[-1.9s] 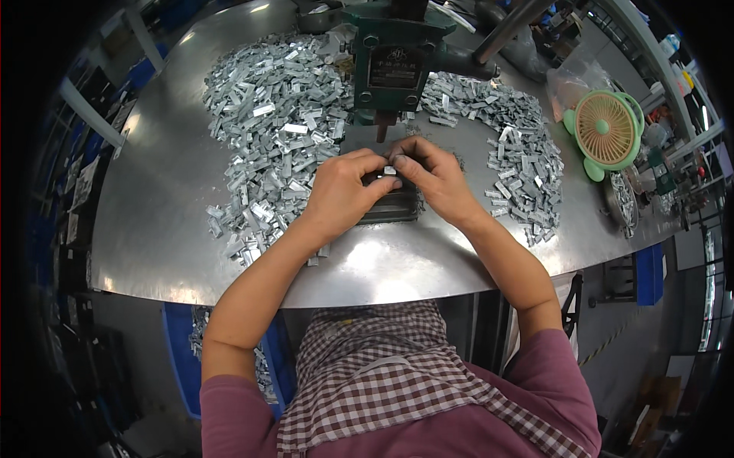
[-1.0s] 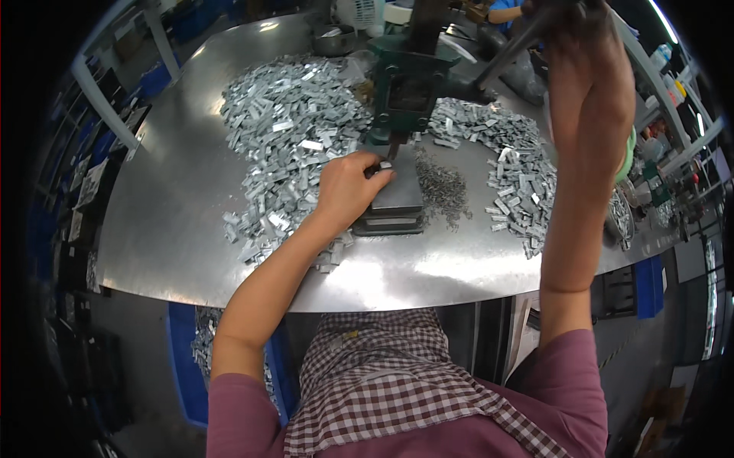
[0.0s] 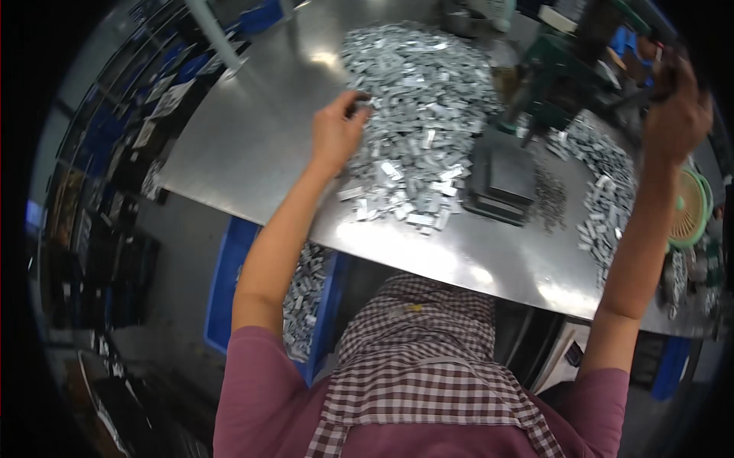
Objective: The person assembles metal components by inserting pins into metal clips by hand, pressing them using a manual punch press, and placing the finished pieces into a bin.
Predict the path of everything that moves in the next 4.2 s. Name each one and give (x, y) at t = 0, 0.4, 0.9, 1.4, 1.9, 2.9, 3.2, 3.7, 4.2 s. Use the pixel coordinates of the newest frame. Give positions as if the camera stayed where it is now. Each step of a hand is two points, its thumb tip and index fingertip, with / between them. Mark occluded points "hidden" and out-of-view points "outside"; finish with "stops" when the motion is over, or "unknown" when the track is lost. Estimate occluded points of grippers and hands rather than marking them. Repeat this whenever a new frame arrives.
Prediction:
press lever with red ball end: (648, 94) (631, 84) stops
silver metal clip: (362, 104) (286, 135) stops
silver metal clip: hidden hidden (356, 141) (477, 177) (496, 197) (495, 194) (516, 175) stops
flat metal clip insert: hidden hidden hidden (572, 158) (508, 209) (497, 202) hidden hidden hidden
left hand: (375, 117)/(372, 106) (320, 161)/(331, 153) (361, 138)/(366, 130) (481, 187)/(479, 182) (494, 213)/(502, 191) (498, 180)/(502, 187) (514, 183)/(514, 178) (507, 181)/(507, 168) (509, 179)/(509, 166)

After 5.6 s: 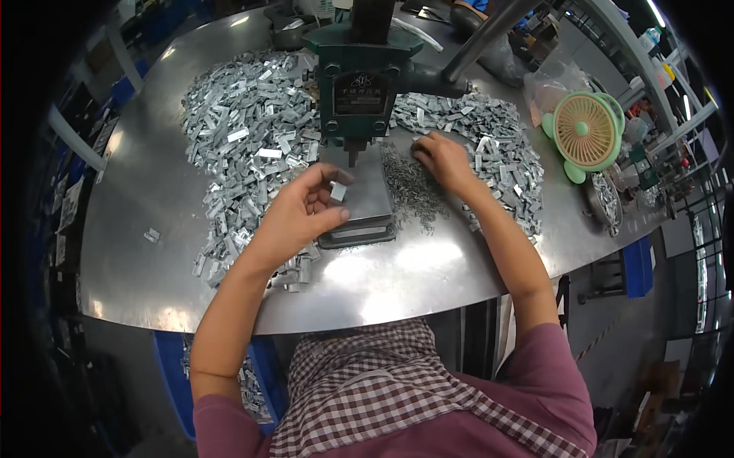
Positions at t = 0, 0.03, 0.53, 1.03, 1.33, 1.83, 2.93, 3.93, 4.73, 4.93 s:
press lever with red ball end: (487, 34) (487, 34) (487, 34) (487, 34) (487, 34) (512, 21) (446, 32) hidden hidden hidden
silver metal clip: (338, 191) (340, 194) (367, 195) (367, 198) (367, 190) (354, 171) (157, 245) stops
silver metal clip: hidden hidden hidden hidden hidden hidden hidden (270, 202) (384, 242) (389, 266)
flat metal clip insert: hidden hidden hidden hidden hidden hidden hidden hidden (448, 245) (408, 271)
left hand: (345, 203)/(346, 178) (348, 208)/(349, 182) (369, 203)/(362, 190) (366, 208)/(357, 192) (368, 201)/(357, 188) (362, 177)/(346, 169) (208, 188)/(204, 179) (266, 204)/(275, 192) (384, 251)/(382, 226) (390, 269)/(394, 240)
right hand: (419, 154)/(419, 147) (418, 155)/(418, 147) (388, 179)/(390, 171) (375, 188)/(377, 176) (372, 197)/(371, 179) (586, 73)/(571, 9) (445, 130)/(442, 119) (438, 155)/(438, 148) (450, 255)/(447, 242) (423, 274)/(422, 258)

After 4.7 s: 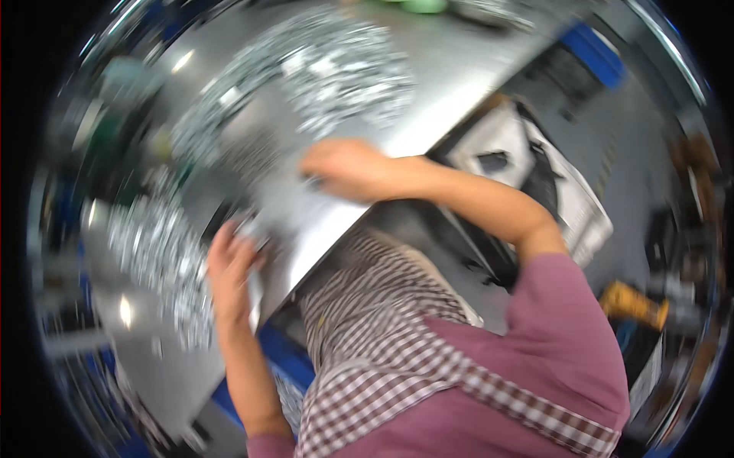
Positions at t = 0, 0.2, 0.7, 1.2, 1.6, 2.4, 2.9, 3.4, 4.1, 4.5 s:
silver metal clip: (249, 230) (262, 246) (241, 244) (204, 218) (206, 210) (209, 203) (201, 214) hidden hidden (193, 205)
flat metal clip insert: (310, 180) (264, 242) (251, 240) hidden hidden hidden hidden hidden hidden hidden
left hand: (248, 240)/(243, 218) (262, 249)/(251, 223) (245, 248)/(245, 231) (209, 225)/(206, 215) (211, 219)/(207, 210) (214, 213)/(205, 205) (213, 220)/(203, 211) (183, 228)/(180, 221) (177, 236)/(171, 225) (198, 213)/(190, 208)
right hand: (321, 186)/(307, 178) (277, 234)/(264, 222) (260, 237)/(246, 223) (265, 161)/(263, 154) (258, 161)/(261, 158) (236, 170)/(241, 170) (204, 205)/(189, 200) (178, 233)/(173, 222) (191, 249)/(191, 241) (157, 138)/(133, 101)

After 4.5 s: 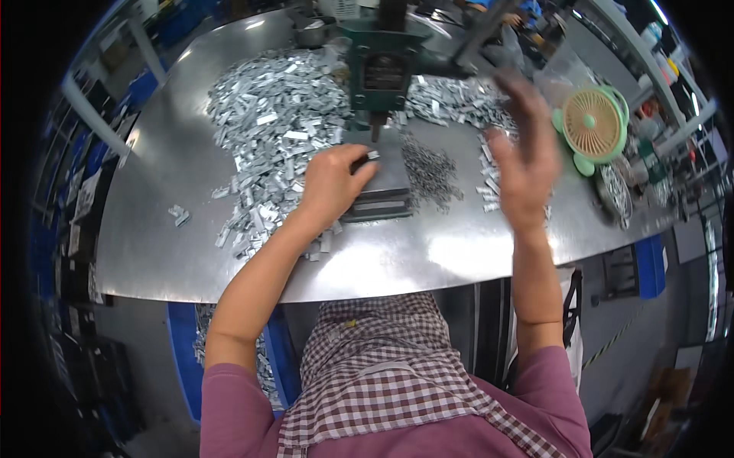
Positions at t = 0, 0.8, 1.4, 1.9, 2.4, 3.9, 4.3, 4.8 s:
silver metal clip: (373, 155) (365, 154) (381, 173) (394, 179) (392, 178) (191, 192) (189, 205) (189, 205)
left hand: (372, 164)/(366, 153) (365, 167)/(359, 146) (383, 188)/(385, 181) (393, 189)/(388, 177) (389, 189)/(385, 178) (198, 195)/(194, 191) (220, 196)/(226, 180) (252, 168)/(253, 156)
right hand: (491, 125)/(502, 82) (456, 139)/(458, 122) (434, 161)/(432, 162) (409, 172)/(408, 165) (408, 178)/(407, 167) (355, 457)/(326, 449) (402, 457)/outside (457, 201)/(443, 179)

